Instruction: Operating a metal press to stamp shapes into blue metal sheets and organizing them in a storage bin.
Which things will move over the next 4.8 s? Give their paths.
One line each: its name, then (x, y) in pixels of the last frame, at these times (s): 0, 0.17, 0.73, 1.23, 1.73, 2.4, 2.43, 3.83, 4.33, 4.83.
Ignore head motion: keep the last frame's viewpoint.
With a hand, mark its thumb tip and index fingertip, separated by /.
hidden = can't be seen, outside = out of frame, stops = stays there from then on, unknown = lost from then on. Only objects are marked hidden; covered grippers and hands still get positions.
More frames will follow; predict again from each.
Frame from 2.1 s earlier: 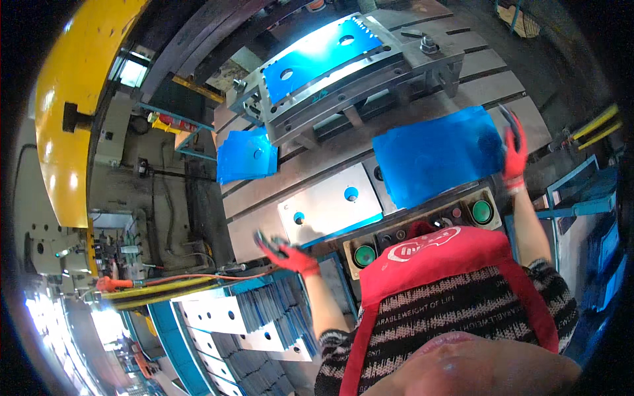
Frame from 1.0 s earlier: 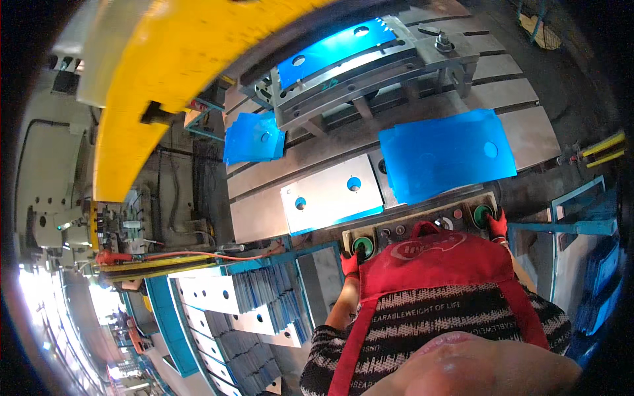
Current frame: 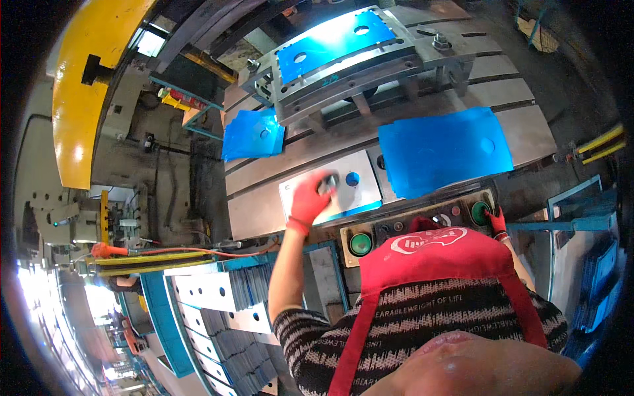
blue metal sheet with two holes: (332, 44) (332, 44) (332, 40) (321, 106) (309, 180) (330, 193) (331, 192) (325, 195) stops
blue metal sheet with two holes: (446, 151) (446, 151) (446, 151) (446, 151) (446, 151) (446, 151) (446, 151) (439, 105) (400, 92) (450, 132)
left hand: (332, 189)/(332, 174) (314, 119)/(306, 102) (319, 66)/(323, 44) (275, 79)/(272, 56) (287, 208)/(286, 189) (319, 225)/(323, 208) (323, 223)/(326, 204) (378, 186)/(368, 161) (297, 148)/(278, 133) (295, 94)/(282, 74)
right hand: (486, 211)/(495, 204) (480, 208)/(486, 201) (486, 212)/(493, 208) (489, 215)/(491, 210) (489, 211)/(489, 206) (494, 207)/(493, 203) (497, 204)/(497, 200) (518, 110)/(509, 100) (479, 98)/(472, 77) (519, 143)/(512, 136)

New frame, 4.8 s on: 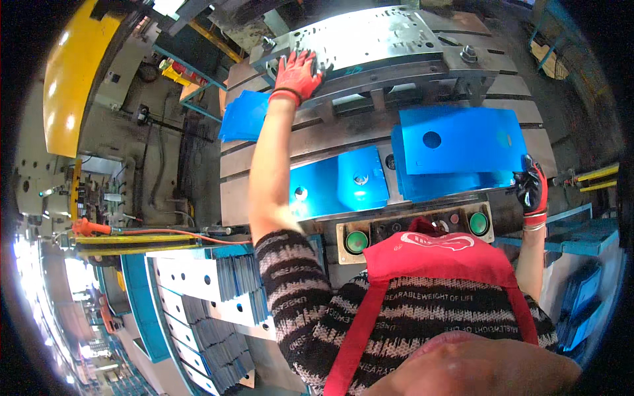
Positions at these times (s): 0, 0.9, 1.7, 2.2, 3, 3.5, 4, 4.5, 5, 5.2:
blue metal sheet with two holes: (466, 141) (431, 75) (349, 32) (361, 35) (359, 35) (367, 35) stops
left hand: (318, 76)/(308, 54) (326, 128)/(310, 98) (327, 80)/(315, 57) unknown
right hand: (529, 164)/(524, 156) (507, 102)/(502, 87) (417, 19)/(421, 29) (419, 22)/(426, 11) (406, 37)/(404, 24) (495, 109)/(497, 90) (477, 229)/(486, 219) (474, 225)/(488, 218) (476, 224)/(490, 219) (474, 222)/(485, 215)

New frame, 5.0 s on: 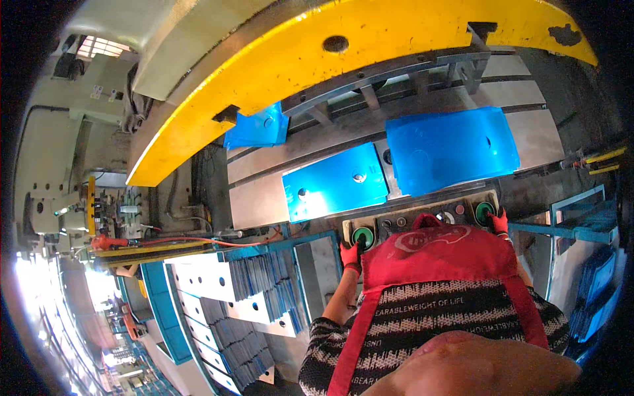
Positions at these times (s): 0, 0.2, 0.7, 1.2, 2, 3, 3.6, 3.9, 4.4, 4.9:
blue metal sheet with two holes: (338, 34) (338, 34) (338, 34) (338, 34) (331, 20) (339, 18) (305, 34) (384, 131) (430, 158) (436, 159)
left hand: (358, 242)/(345, 237) (353, 244)/(339, 241) (310, 151)/(306, 143) (258, 62)/(265, 69) (312, 39)/(284, 37) (292, 33)/(273, 37) (266, 72)/(259, 65) (305, 127)/(299, 113) (340, 164)/(336, 150) (344, 175)/(334, 153)
right hand: (487, 212)/(501, 205) (484, 210)/(496, 201) (486, 211)/(498, 203) (486, 213)/(497, 204) (488, 215)/(500, 205) (496, 222)/(500, 215) (535, 227)/(537, 226) (532, 180)/(527, 157) (516, 166)/(508, 149) (518, 165)/(512, 151)

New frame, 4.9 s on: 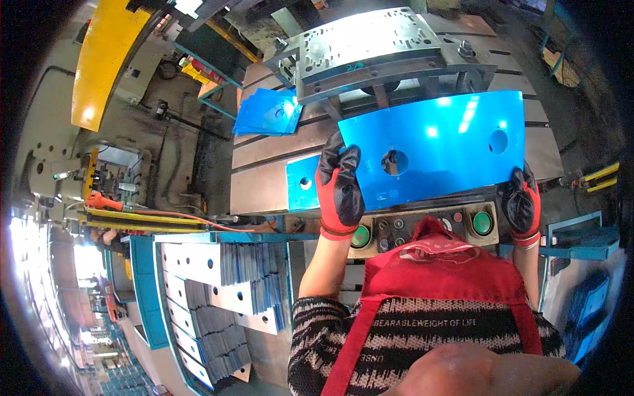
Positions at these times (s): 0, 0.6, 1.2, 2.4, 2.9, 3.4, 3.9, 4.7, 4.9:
blue metal sheet with two holes: (443, 148) (448, 151) (480, 163) (449, 183) (388, 234) (336, 166) (338, 176) stops
left hand: (354, 154)/(347, 133) (363, 156)/(354, 134) (397, 154)/(396, 138) (403, 242)/(358, 224) (343, 272)/(355, 246) (313, 193)/(324, 179) (330, 213)/(333, 186) (276, 196)/(268, 189) (276, 198)/(265, 191)
right hand: (519, 171)/(515, 159) (522, 170)/(516, 158) (549, 175)/(538, 156) (520, 188)/(517, 173) (468, 202)/(456, 184) (474, 202)/(467, 192) (464, 187)/(462, 170) (476, 146)/(474, 123) (481, 149)/(475, 126)

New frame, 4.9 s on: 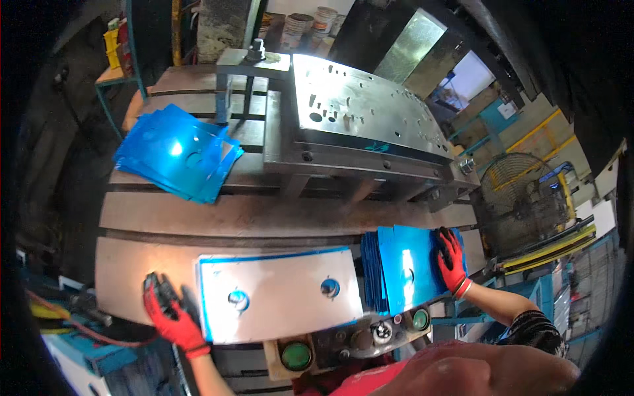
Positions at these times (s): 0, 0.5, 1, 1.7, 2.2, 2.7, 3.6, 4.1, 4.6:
orange air blow gun with hose: hidden hidden hidden hidden hidden hidden (443, 224) (373, 180) (429, 182)
left hand: (172, 297)/(154, 282) (164, 296)/(147, 279) (173, 288)/(155, 274) (133, 315)/(93, 301) unknown
right hand: (440, 256)/(442, 234) (442, 256)/(444, 234) (439, 258)/(444, 235) (429, 236)/(432, 219) (429, 240)/(434, 223) (430, 247)/(436, 228) (396, 263)/(391, 207) (436, 213)/(437, 174) (456, 209)/(441, 177)

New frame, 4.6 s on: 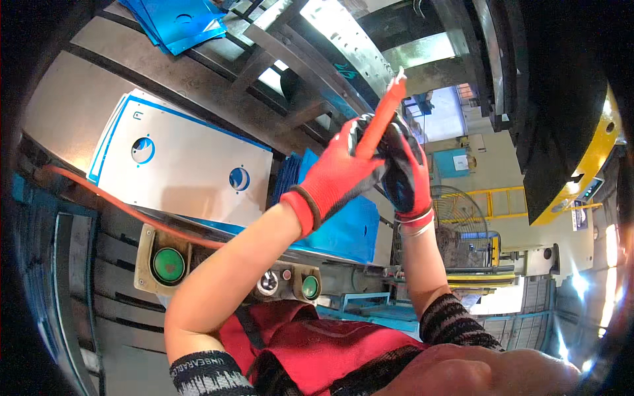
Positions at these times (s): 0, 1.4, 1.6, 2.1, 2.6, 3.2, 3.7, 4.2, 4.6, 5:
orange air blow gun with hose: (382, 117) (420, 87) (385, 66) (403, 36) (415, 19) (412, 21) (416, 25) (415, 26) (419, 22) (414, 19)
left hand: (384, 161)/(373, 120) (398, 133)/(395, 75) (374, 129)/(350, 62) (267, 225)/(215, 161) (171, 326)/(154, 315) (168, 323)/(158, 312) (172, 318)/(165, 307) stops
right hand: (399, 154)/(394, 123) (393, 153)/(387, 117) (371, 120)/(369, 74) (390, 59)/(413, 49) (410, 30)/(419, 18) (408, 29)/(406, 5) (409, 27)/(405, 1) (409, 21)/(405, 5) (411, 25)/(412, 9) (411, 25)/(407, 6)

